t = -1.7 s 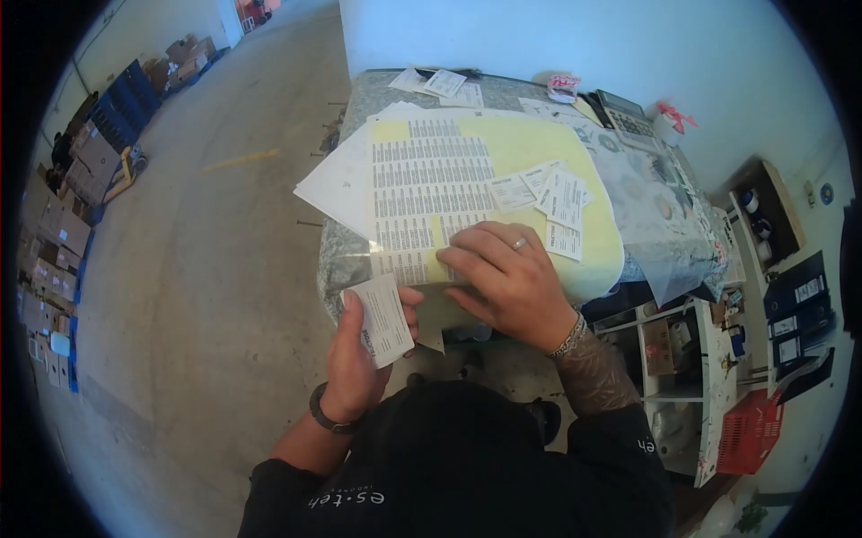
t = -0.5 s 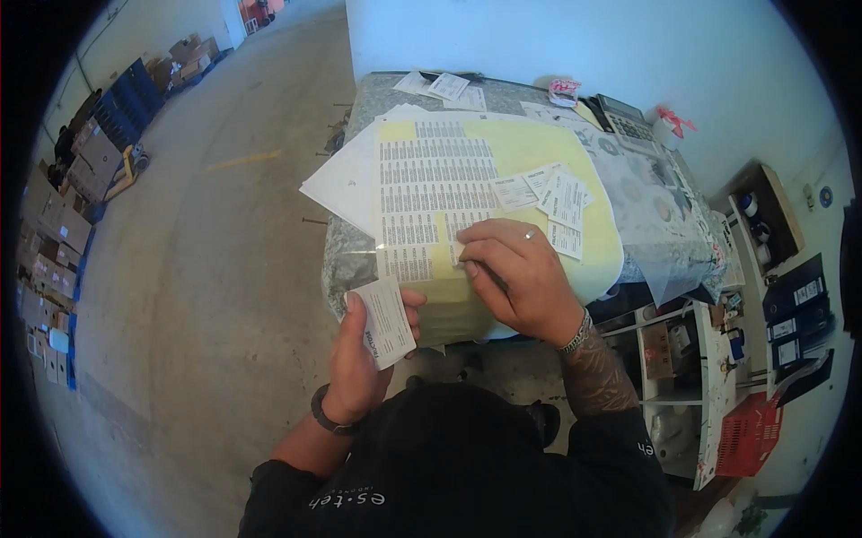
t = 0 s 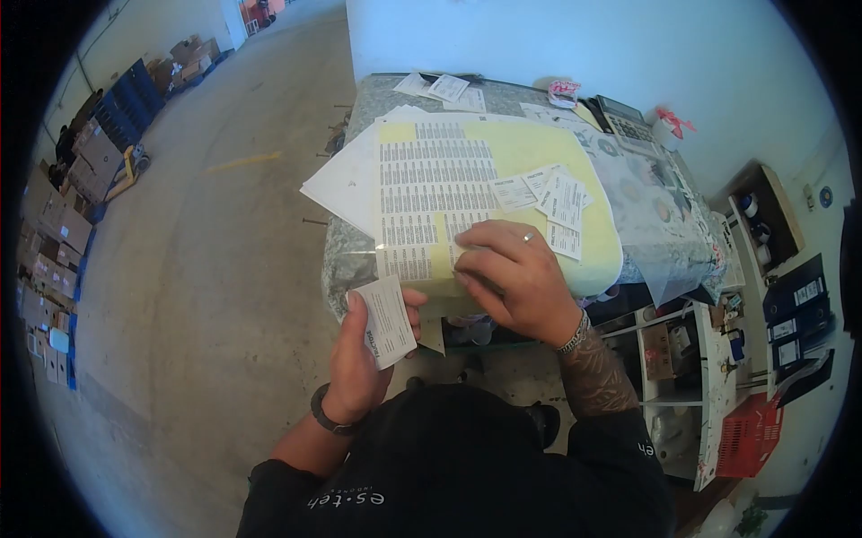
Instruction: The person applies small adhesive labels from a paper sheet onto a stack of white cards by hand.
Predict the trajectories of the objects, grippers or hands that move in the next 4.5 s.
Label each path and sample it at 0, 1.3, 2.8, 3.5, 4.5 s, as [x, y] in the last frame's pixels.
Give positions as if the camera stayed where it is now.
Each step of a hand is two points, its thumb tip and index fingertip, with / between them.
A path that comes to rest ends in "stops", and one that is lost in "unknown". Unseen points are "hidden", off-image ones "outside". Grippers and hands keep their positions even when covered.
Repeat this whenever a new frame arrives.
stack of white cards: [385, 321] [398, 320] [395, 315] [398, 317] [361, 315]
white printed card: [387, 321] [400, 319] [413, 335] [566, 214] [566, 214]
white printed card: hidden hidden hidden [399, 318] [363, 315]
small adhesive label: [457, 264] [410, 298] hidden hidden hidden
left hand: [346, 290]/[415, 293] [358, 287]/[429, 280] [384, 295]/[432, 296] [411, 303]/[432, 301] [368, 302]/[386, 286]
right hand: [473, 280]/[467, 259] [441, 324]/[429, 310] [430, 315]/[435, 273] [600, 173]/[599, 166] [439, 285]/[430, 257]

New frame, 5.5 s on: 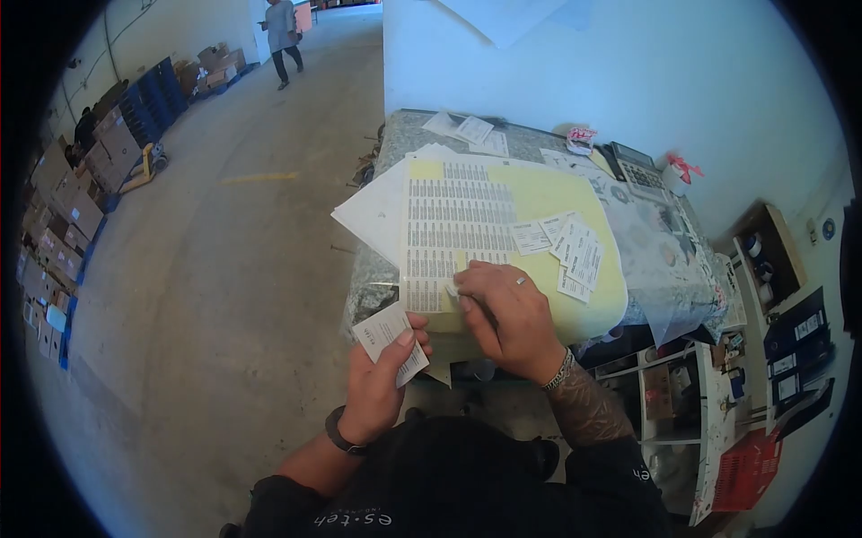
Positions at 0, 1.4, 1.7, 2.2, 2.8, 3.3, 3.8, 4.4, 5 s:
stack of white cards: [391, 343] [412, 349] [405, 348] [408, 342] [384, 340] [379, 341] stops
white printed card: [392, 343] [417, 347] [410, 347] [433, 360] [569, 249] [580, 265] stops
small adhesive label: [453, 291] [423, 330] [418, 331] hidden hidden hidden hidden hidden hidden
left hand: [402, 335]/[417, 319] [380, 318]/[438, 321] [378, 317]/[436, 322] [418, 330]/[443, 325] [394, 329]/[413, 319] [387, 330]/[404, 318] stops
right hand: [466, 304]/[466, 289] [452, 352]/[437, 337] [453, 369]/[433, 351] [448, 344]/[454, 315] [546, 256]/[556, 228] [448, 320]/[438, 297] [450, 320]/[446, 302] stops

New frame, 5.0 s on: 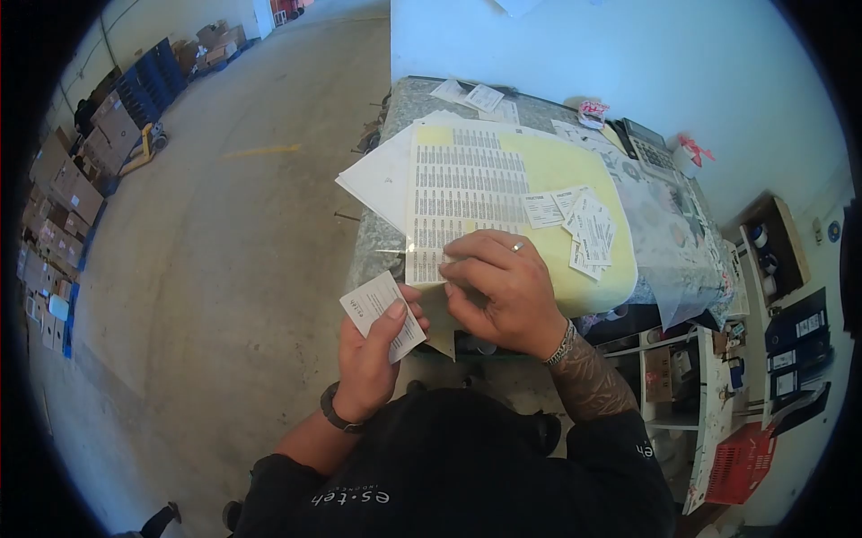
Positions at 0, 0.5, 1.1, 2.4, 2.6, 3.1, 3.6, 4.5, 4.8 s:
stack of white cards: [383, 317] [380, 319] [382, 319] [412, 321] [411, 320] [408, 321] [401, 319] [397, 308] [380, 315]
white printed card: [383, 317] [380, 319] [382, 319] [417, 321] [415, 321] [412, 322] [405, 320] [457, 299] [587, 207]
small adhesive label: [446, 269] [447, 273] [447, 273] [425, 302] [423, 301] [419, 303] [414, 302] hidden hidden
right hand: [459, 290]/[455, 275] [460, 281]/[462, 273] [459, 288]/[461, 277] [456, 330]/[443, 311] [454, 328]/[441, 312] [446, 321]/[437, 309] [448, 343]/[432, 321] [490, 283]/[488, 260] [611, 194]/[620, 175]

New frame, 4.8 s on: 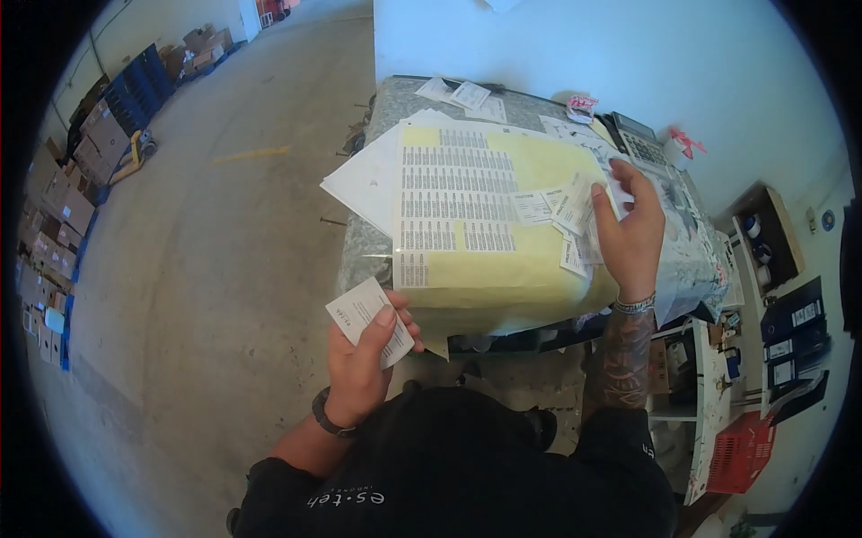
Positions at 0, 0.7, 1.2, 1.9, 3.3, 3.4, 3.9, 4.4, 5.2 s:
stack of white cards: [369, 321] [364, 324] [364, 323] [365, 322] [389, 326] [389, 325] [389, 325] [388, 324] [393, 318]
white printed card: [369, 321] [364, 324] [364, 323] [365, 322] [393, 325] [394, 325] [393, 325] [391, 323] [427, 336]
small adhesive label: hidden hidden hidden [425, 271] [396, 308] [397, 308] [398, 305] [398, 304] hidden
right hand: [601, 190]/[610, 171] [437, 294]/[431, 271] [437, 294]/[435, 276] [440, 285]/[440, 270] [431, 329]/[414, 317] [431, 327]/[414, 315] [431, 328]/[416, 315] [431, 332]/[415, 321] [446, 319]/[443, 296]

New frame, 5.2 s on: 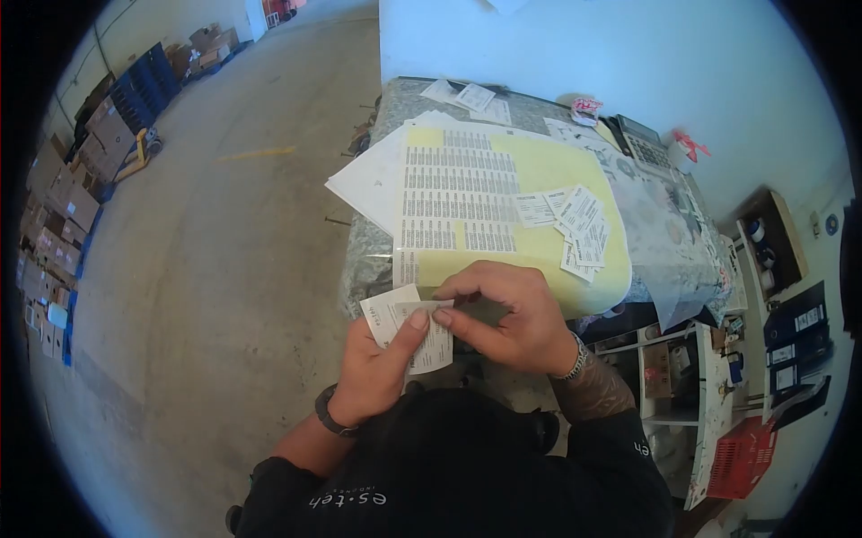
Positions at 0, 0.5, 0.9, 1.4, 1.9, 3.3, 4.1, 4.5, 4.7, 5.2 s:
stack of white cards: [395, 317] [361, 320] [359, 320] [361, 323] [363, 324] [390, 327] [387, 330] [389, 322] [383, 323] [364, 318]
white printed card: [428, 336] [573, 214] [568, 216] [568, 216] [568, 216] [568, 216] [568, 216] [568, 216] hidden hidden
white printed card: hidden [361, 320] [358, 320] [360, 323] [362, 324] [398, 330] [400, 334] [418, 341] [482, 249] [557, 208]
small adhesive label: hidden hidden hidden [410, 271] [413, 273] [403, 315] hidden hidden hidden hidden
left hand: [413, 310]/[436, 303] [354, 300]/[386, 300] [348, 300]/[380, 298] [349, 303]/[381, 302] [351, 303]/[382, 303] [358, 301]/[414, 298] [364, 302]/[414, 298] [395, 310]/[427, 301] [375, 303]/[408, 296] [350, 295]/[381, 290]
right hand: [448, 319]/[445, 297] [558, 210]/[571, 179] [426, 293]/[416, 264] [428, 286]/[424, 269] [431, 281]/[428, 268] [429, 347]/[420, 324] [422, 349]/[410, 308] [445, 314]/[446, 292] [524, 236]/[522, 224] [439, 289]/[436, 253]

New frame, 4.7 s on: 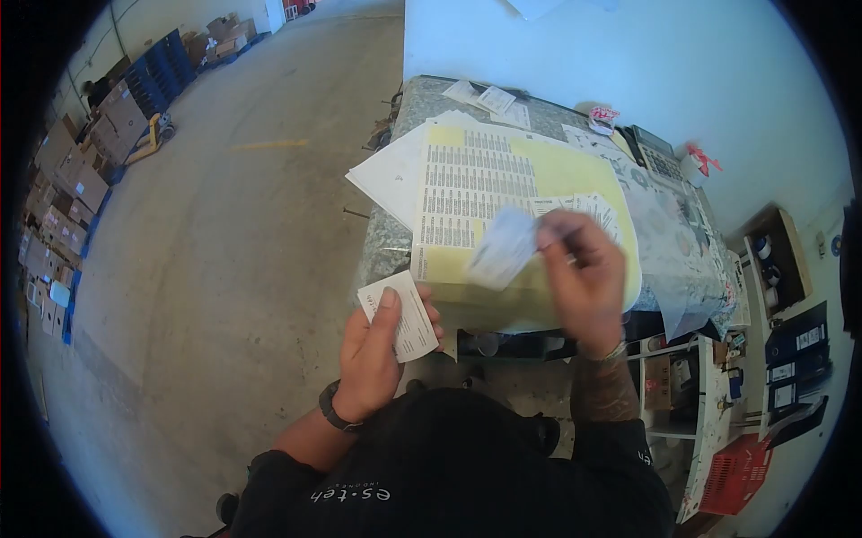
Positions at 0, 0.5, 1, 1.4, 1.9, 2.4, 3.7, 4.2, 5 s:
stack of white cards: [399, 316] [380, 309] [377, 311] [377, 313] [384, 314] [396, 315] [399, 318] [405, 317] [408, 317]
white printed card: [502, 247] [576, 212] [576, 212] [576, 212] [576, 212] [576, 212] [576, 212] [576, 212] hidden
white printed card: [403, 316] [389, 312] [386, 313] [386, 315] [396, 315] [408, 317] [408, 321] [436, 326] [607, 216]
small adhesive label: hidden hidden hidden [417, 268] [452, 251] [412, 298] hidden hidden hidden
left hand: [393, 295]/[425, 290] [368, 286]/[398, 283] [365, 288]/[396, 284] [365, 290]/[396, 286] [373, 289]/[403, 286] [388, 296]/[416, 286] [391, 298]/[422, 287] [421, 311]/[433, 303] [429, 310]/[432, 301]
right hand: [543, 238]/[541, 226] [456, 285]/[457, 249] [439, 283]/[431, 260] [435, 286]/[436, 266] [456, 270]/[457, 253] [444, 329]/[429, 312] [438, 333]/[425, 300] [451, 314]/[458, 295] [539, 264]/[544, 228]

